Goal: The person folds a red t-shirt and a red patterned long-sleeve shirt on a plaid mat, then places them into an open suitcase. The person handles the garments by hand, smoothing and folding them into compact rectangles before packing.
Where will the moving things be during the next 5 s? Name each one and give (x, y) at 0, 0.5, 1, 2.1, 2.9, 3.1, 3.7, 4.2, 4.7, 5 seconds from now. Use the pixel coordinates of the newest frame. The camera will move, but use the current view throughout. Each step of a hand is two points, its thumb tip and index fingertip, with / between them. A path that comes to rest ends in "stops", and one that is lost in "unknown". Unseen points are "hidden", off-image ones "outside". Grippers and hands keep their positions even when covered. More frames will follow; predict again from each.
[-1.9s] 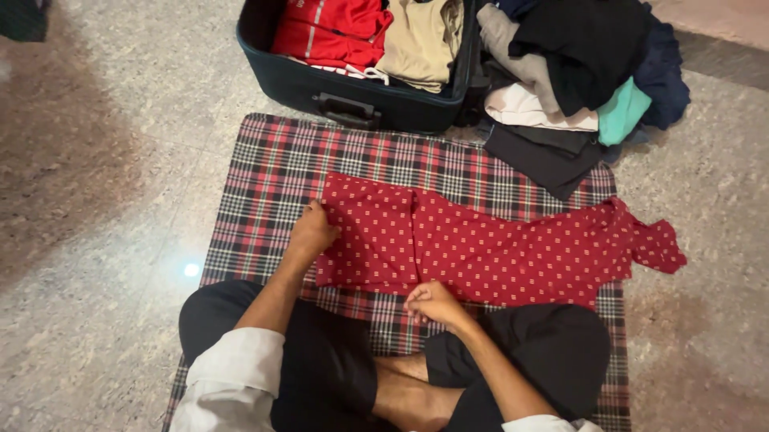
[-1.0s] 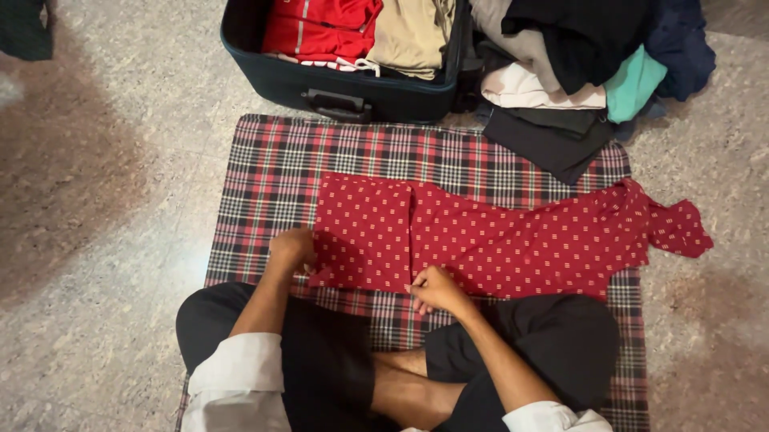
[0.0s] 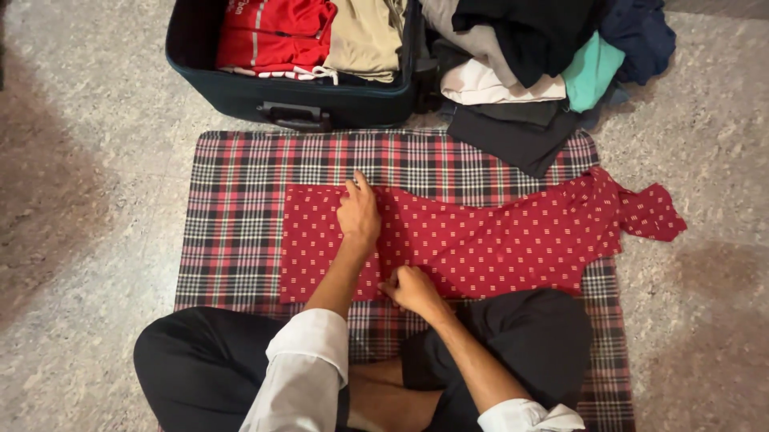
red patterned long-sleeve shirt: (463, 244) (464, 245) (457, 245) (396, 243) (379, 253) (390, 249) (397, 250) (383, 250) (373, 248) (373, 248)
left hand: (368, 210)/(352, 171) (322, 187)/(313, 167) (287, 237)/(271, 241) (223, 216)/(229, 205) (226, 257)/(221, 246) (258, 288)/(258, 276) (253, 296)/(255, 294) (200, 228)/(185, 237) (189, 207)/(182, 204) (193, 206)/(163, 197)
right hand: (380, 285)/(394, 295) (379, 285)/(393, 294) (381, 284)/(390, 285) (373, 301)/(385, 257) (520, 218)/(530, 214) (472, 232)/(475, 228) (469, 237)/(469, 234) (494, 225)/(514, 235) (502, 206)/(508, 201) (502, 214)/(526, 209)

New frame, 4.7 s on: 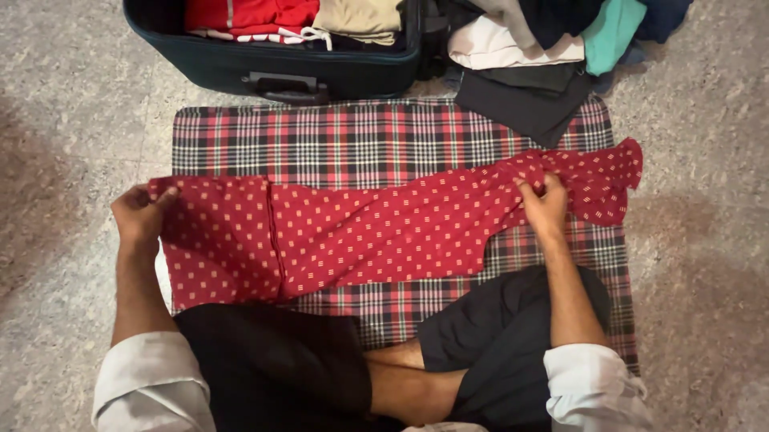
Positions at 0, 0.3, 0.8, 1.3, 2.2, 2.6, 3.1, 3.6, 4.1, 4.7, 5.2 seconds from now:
red patterned long-sleeve shirt: (384, 230) (382, 230) (371, 221) (365, 231) (392, 229) (393, 228) (406, 223) (382, 233) (368, 228) (370, 229) (409, 227)
left hand: (175, 193)/(166, 190) (179, 191)/(142, 182) (229, 188)/(198, 163) (438, 298)/(435, 260) (501, 177)/(480, 142) (495, 163)/(490, 149) (344, 224)/(330, 224) (273, 254)/(234, 233) (259, 254)/(213, 248) (509, 142)/(503, 119) (581, 71)/(610, 24)
right hand: (519, 181)/(525, 175) (516, 189)/(540, 183) (571, 165)/(603, 183) (577, 134)/(587, 119) (528, 168)/(506, 135) (485, 180)/(478, 170) (568, 133)/(586, 121) (539, 150)/(553, 148) (566, 132)/(576, 122) (508, 170)/(505, 157) (515, 189)/(511, 175)

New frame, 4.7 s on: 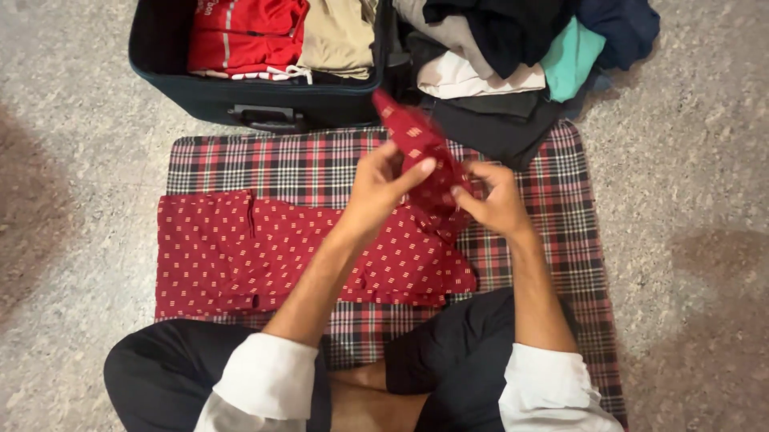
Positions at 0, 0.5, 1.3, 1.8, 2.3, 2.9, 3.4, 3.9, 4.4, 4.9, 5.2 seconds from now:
red patterned long-sleeve shirt: (318, 246) (360, 245) (363, 246) (353, 251) (339, 244) (339, 249) stops
left hand: (432, 165)/(431, 144) (475, 102)/(488, 62) (476, 204)/(477, 169) (425, 259)/(428, 253) (425, 204)/(423, 194) (402, 234)/(411, 229) (415, 239)/(405, 227) (426, 261)/(437, 261) (445, 282)/(454, 269) (445, 276)/(459, 276) (470, 247)/(477, 220)
right hand: (455, 190)/(452, 179) (481, 208)/(478, 194) (590, 152)/(582, 139) (548, 146)/(591, 144) (446, 232)/(458, 235) (443, 227)/(435, 217) (513, 249)/(512, 245) (498, 273)/(489, 265) (489, 278)/(487, 264) (485, 285)/(486, 277) (489, 251)/(494, 250)

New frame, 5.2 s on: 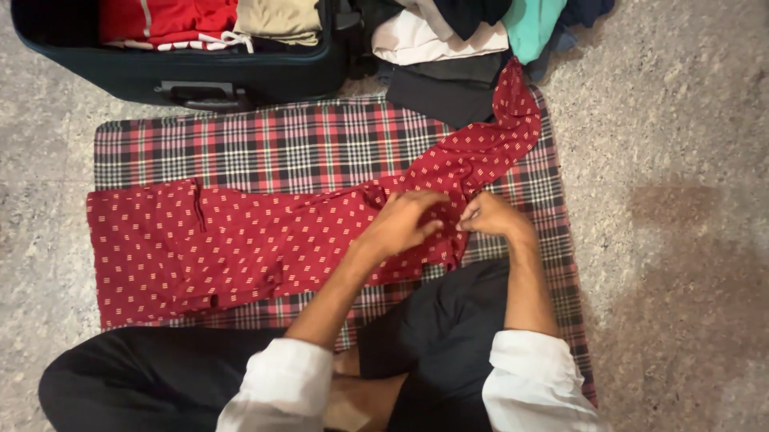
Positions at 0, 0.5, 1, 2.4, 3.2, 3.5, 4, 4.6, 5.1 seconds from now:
red patterned long-sleeve shirt: (306, 238) (308, 236) (310, 235) (291, 238) (255, 243) stops
left hand: (441, 226)/(447, 197) (413, 270)/(414, 261) (426, 267)/(423, 260) (317, 244)/(290, 235) (187, 270)/(176, 249) (198, 246)/(186, 232) (223, 245)/(213, 236) (220, 244)/(204, 236) (186, 234)/(164, 236)
right hand: (459, 226)/(464, 224) (441, 240)/(445, 230) (497, 143)/(530, 134) (412, 185)/(412, 175) (422, 197)/(427, 187) (405, 245)/(419, 232) (404, 275)/(401, 215) (442, 221)/(434, 198) (407, 239)/(428, 206)

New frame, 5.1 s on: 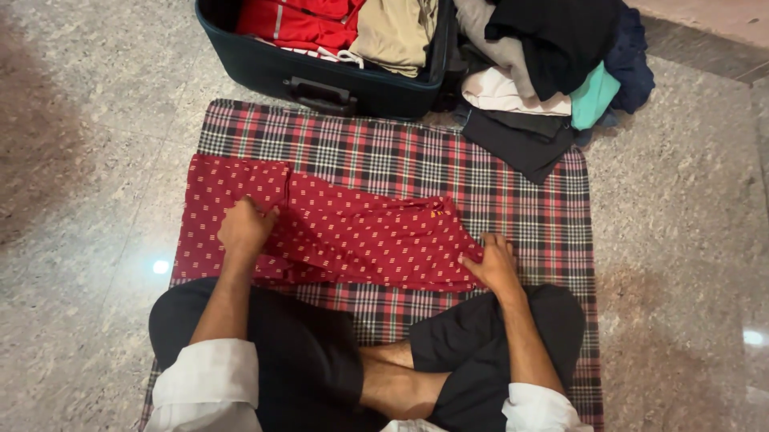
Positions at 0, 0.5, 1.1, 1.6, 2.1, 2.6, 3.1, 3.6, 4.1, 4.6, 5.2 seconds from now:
red patterned long-sleeve shirt: (330, 233) (336, 232) (352, 233) (348, 232) (426, 233) (376, 238) (367, 232) (380, 231) (372, 234) (372, 238) (382, 237)
left hand: (280, 216)/(257, 214) (294, 232)/(276, 217) (310, 223)/(293, 210) (311, 228)/(296, 217) (319, 222)/(307, 214) (349, 214)/(348, 216) (333, 210)/(323, 214) (374, 211)/(377, 216) (342, 229)/(332, 233) (338, 244)/(312, 235) (352, 229)/(337, 193)
right hand: (463, 261)/(485, 236) (475, 241)/(485, 236) (459, 252)/(454, 240) (445, 245)/(458, 234) (526, 234)/(534, 234) (450, 236)/(439, 242) (467, 241)/(458, 255) (447, 230)/(440, 244) (422, 246)/(423, 252) (422, 261)/(428, 258) (424, 252)/(443, 231)

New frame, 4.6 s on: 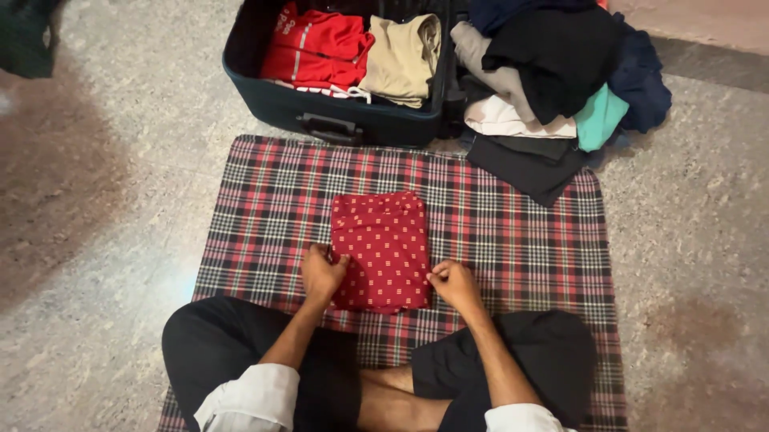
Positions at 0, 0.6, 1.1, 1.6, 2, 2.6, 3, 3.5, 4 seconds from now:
red patterned long-sleeve shirt: (380, 252) (387, 250) (351, 129) (422, 25) (409, 69) (402, 69) (369, 34) (397, 61) (389, 72)
left hand: (347, 258)/(323, 250) (359, 243)/(345, 210) (347, 80)/(378, 47) outside (398, 42)/(383, 26) (435, 58)/(417, 41) outside (434, 31)/(433, 30) (436, 74)/(438, 54)
right hand: (429, 274)/(436, 272) (430, 266)/(449, 245) (389, 290)/(396, 258) (396, 291)/(397, 272) (399, 300)/(400, 280) (400, 300)/(401, 279) (394, 300)/(400, 277) stops

